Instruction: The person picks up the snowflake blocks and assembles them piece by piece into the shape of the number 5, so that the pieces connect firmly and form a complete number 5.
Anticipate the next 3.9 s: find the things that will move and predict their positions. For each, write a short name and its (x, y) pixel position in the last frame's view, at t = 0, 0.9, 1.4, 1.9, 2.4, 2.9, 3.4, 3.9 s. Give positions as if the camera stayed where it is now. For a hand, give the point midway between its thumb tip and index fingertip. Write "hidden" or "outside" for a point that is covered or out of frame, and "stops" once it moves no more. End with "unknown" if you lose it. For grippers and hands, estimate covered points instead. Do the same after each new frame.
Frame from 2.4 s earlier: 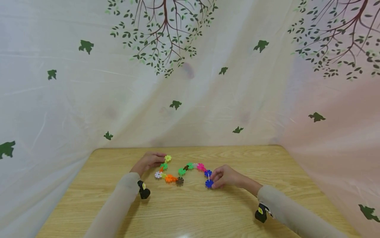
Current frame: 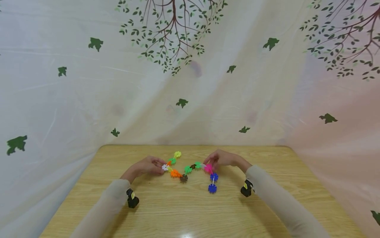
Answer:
left hand: (165, 168) (175, 159) (177, 158) (178, 157) stops
right hand: (209, 167) (215, 179) (212, 184) (211, 187) (207, 188) stops

